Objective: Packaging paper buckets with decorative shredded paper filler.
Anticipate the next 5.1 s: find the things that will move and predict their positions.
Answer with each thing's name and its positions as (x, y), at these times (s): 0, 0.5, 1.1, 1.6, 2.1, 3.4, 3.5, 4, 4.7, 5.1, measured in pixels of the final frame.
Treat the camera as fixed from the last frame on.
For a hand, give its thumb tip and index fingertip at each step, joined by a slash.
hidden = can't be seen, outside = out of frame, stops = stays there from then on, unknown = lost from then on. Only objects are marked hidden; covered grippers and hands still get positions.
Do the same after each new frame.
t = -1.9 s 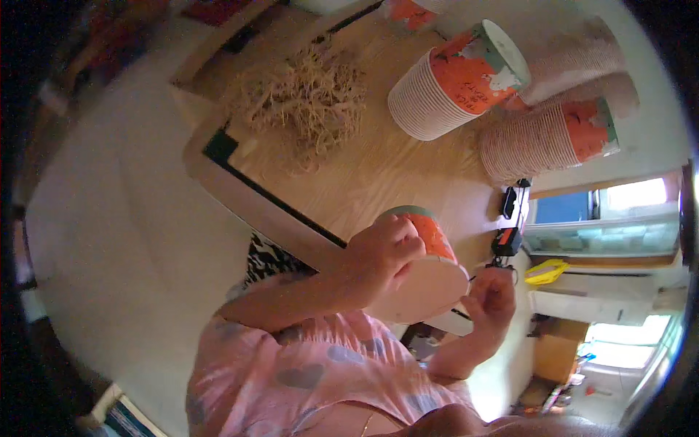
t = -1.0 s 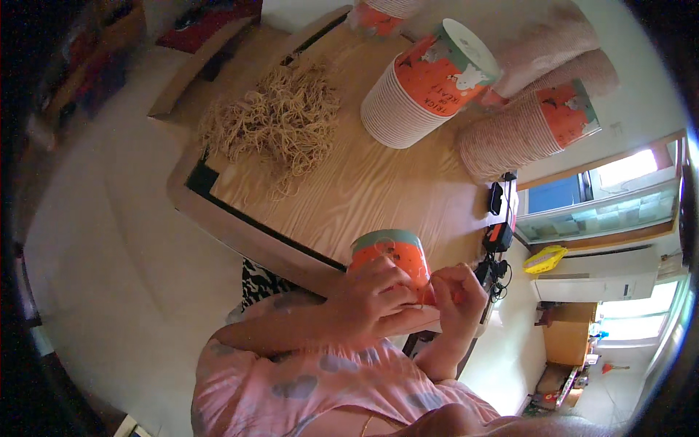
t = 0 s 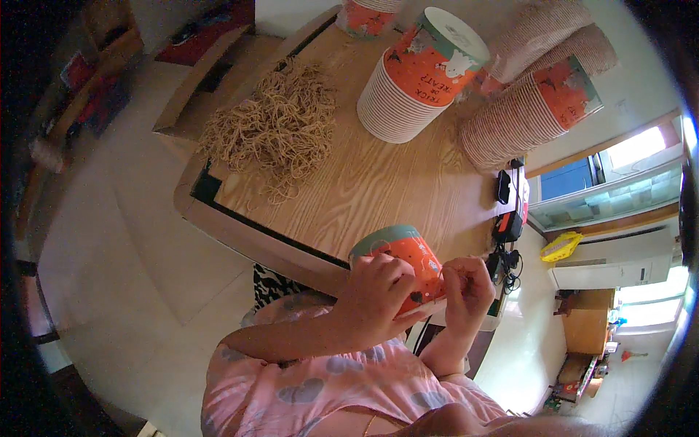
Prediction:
orange Halloween paper bucket: (402, 271) (402, 272) (403, 271) (402, 271) (403, 272) (571, 144) (588, 138) (641, 97) (591, 87) (577, 91)
left hand: (420, 308)/(412, 288) (409, 312)/(415, 298) (408, 309)/(413, 295) (412, 310)/(421, 299) (407, 301)/(419, 285) (413, 192)/(408, 176) (417, 195)/(413, 182) (419, 216)/(419, 212) stops
right hand: (446, 272)/(449, 270) (442, 300)/(447, 293) (438, 304)/(440, 292) (431, 288)/(433, 284) (435, 277)/(437, 273) (594, 195)/(605, 182) (611, 189)/(621, 177) (661, 138)/(670, 131) (621, 112)/(627, 99) (611, 111)/(612, 98)

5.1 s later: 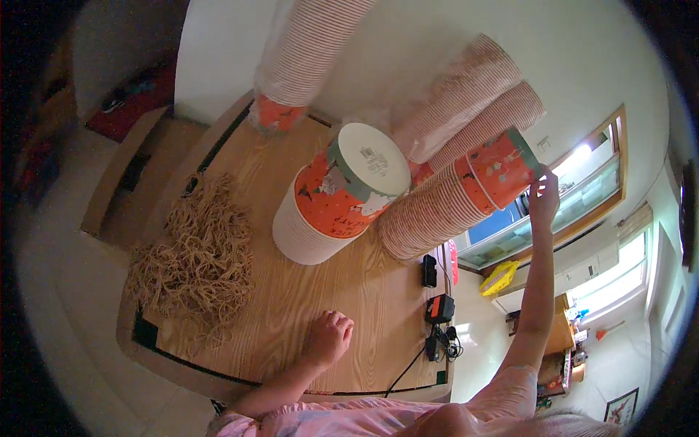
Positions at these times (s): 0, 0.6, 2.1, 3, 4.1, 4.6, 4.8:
orange Halloween paper bucket: (502, 167) (498, 171) (497, 175) (495, 172) (490, 175) (496, 171) (497, 170)
right hand: (539, 180)/(541, 166) (531, 185)/(536, 169) (485, 187)/(488, 167) (504, 142)/(507, 128) (513, 163)/(515, 150) (472, 169)/(474, 161) (465, 162)/(469, 155)

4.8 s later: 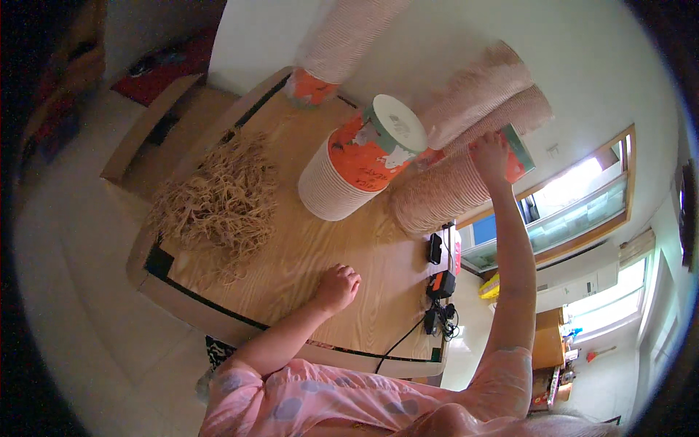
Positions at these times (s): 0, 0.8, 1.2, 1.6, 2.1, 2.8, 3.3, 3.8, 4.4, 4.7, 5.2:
orange Halloween paper bucket: (376, 144) (373, 142) (375, 143) (377, 140) (469, 73) (360, 271) (336, 289) (324, 293) (325, 300) (317, 297) (315, 291)
left hand: (357, 284)/(356, 283) (362, 222)/(362, 210) (363, 225)/(363, 210) (363, 218)/(364, 203) (360, 217)/(360, 205) (310, 270)/(320, 254) (309, 311)/(304, 290) (281, 313)/(280, 299) (239, 283)/(239, 277) (240, 261)/(238, 257) (241, 255)/(239, 253)
right hand: (476, 147)/(480, 141) (399, 144)/(404, 138) (401, 143)/(406, 137) (407, 138)/(411, 133) (521, 87)/(518, 78) (411, 297)/(403, 286) (365, 299)/(359, 289) (353, 300)/(366, 285) (355, 299)/(370, 284) (354, 297)/(366, 284) (356, 298)/(364, 286)

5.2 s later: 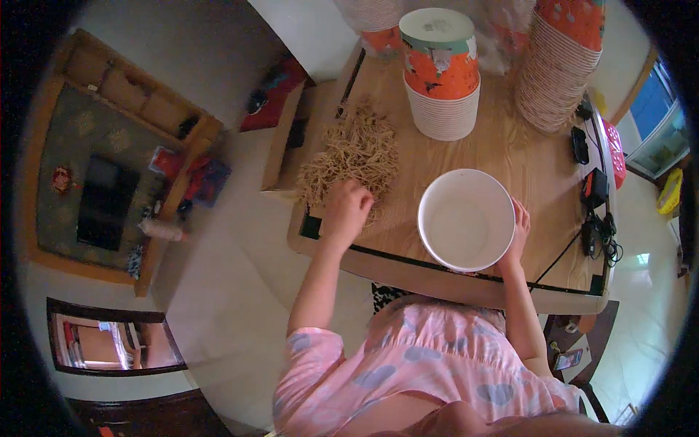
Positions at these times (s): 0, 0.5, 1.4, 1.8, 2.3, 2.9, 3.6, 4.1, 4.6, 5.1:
strand of tan paper twine: hidden hidden hidden hidden (320, 155) (326, 134) (334, 106) (392, 155) (444, 206) (456, 209)
left hand: (369, 200)/(367, 199) (358, 221)/(354, 221) (366, 223)/(358, 226) (358, 215)/(354, 217) (293, 141)/(291, 138) (386, 204)/(385, 201) outside (425, 173)/(423, 167) (442, 204)/(441, 198) (458, 212)/(451, 203)
right hand: (500, 220)/(506, 204) (499, 221)/(506, 203) (498, 222)/(503, 207) (499, 223)/(503, 210) (498, 222)/(503, 211) (498, 222)/(502, 211) (500, 219)/(509, 202) (525, 209)/(517, 204) (493, 251)/(491, 247) (491, 265)/(491, 243)

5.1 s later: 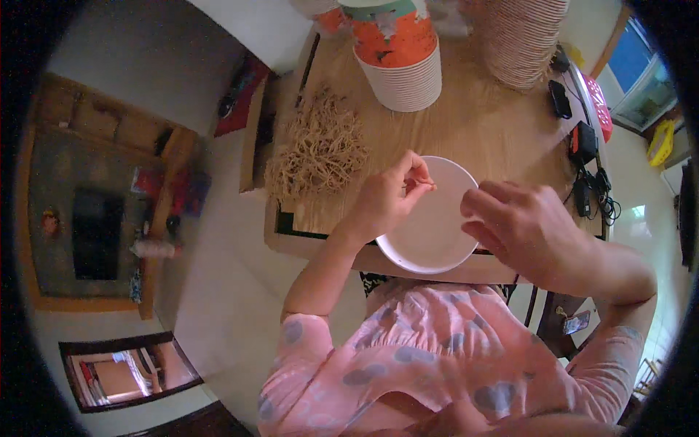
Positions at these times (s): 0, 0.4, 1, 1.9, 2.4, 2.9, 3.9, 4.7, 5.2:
strand of tan paper twine: (426, 182) (302, 212) (384, 203) (437, 203) (437, 177) (442, 191) (436, 184) stops
left hand: (429, 186)/(420, 176) (290, 270)/(276, 266) (404, 205)/(389, 195) (437, 208)/(433, 195) (435, 180)/(432, 177) (438, 195)/(439, 192) (438, 188)/(435, 184) (439, 185)/(438, 179) (438, 183)/(436, 178)
right hand: (470, 243)/(467, 217) (572, 302)/(588, 305) (423, 217)/(421, 191) (450, 202)/(453, 196) (467, 183)/(472, 172) (456, 204)/(458, 190) (459, 183)/(456, 174) (455, 184)/(455, 179) (457, 183)/(451, 174)

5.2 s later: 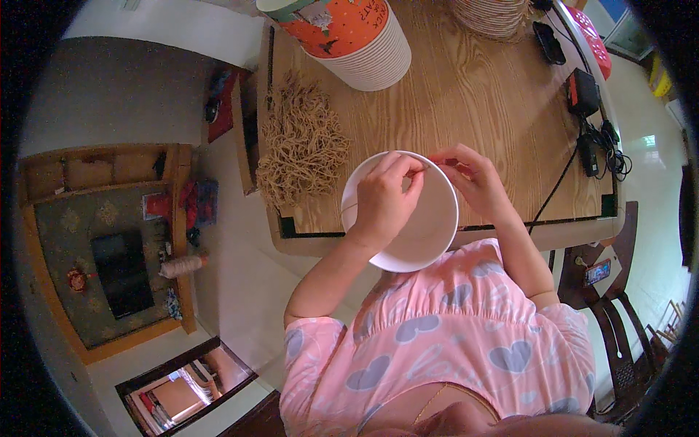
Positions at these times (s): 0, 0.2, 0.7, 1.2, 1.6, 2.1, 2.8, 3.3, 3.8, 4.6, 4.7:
orange Halloween paper bucket: (400, 212) (399, 213) (401, 210) (414, 219) (424, 221) (426, 224) (432, 227) (433, 228) (435, 221) (412, 246) (410, 247)
strand of tan paper twine: (422, 169) (423, 169) (428, 158) (416, 149) (412, 147) (414, 146) (415, 137) (419, 147) (416, 153) (417, 172) (415, 173)
left hand: (420, 173)/(417, 169) (419, 174)/(417, 170) (416, 170)/(415, 151) (415, 151)/(418, 154) (418, 152)/(421, 151) (413, 156)/(418, 157) (413, 160)/(413, 162) (414, 160)/(410, 164) (403, 171)/(404, 161) (410, 172)/(416, 167) (409, 172)/(416, 168)
right hand: (442, 168)/(434, 158) (439, 168)/(433, 163) (446, 148)/(444, 149) (421, 135)/(422, 130) (415, 134)/(404, 123) (417, 143)/(410, 139) (419, 122)/(422, 122) (422, 139)/(424, 138) (420, 142)/(426, 142) (418, 171)/(417, 166) (417, 172)/(417, 167)

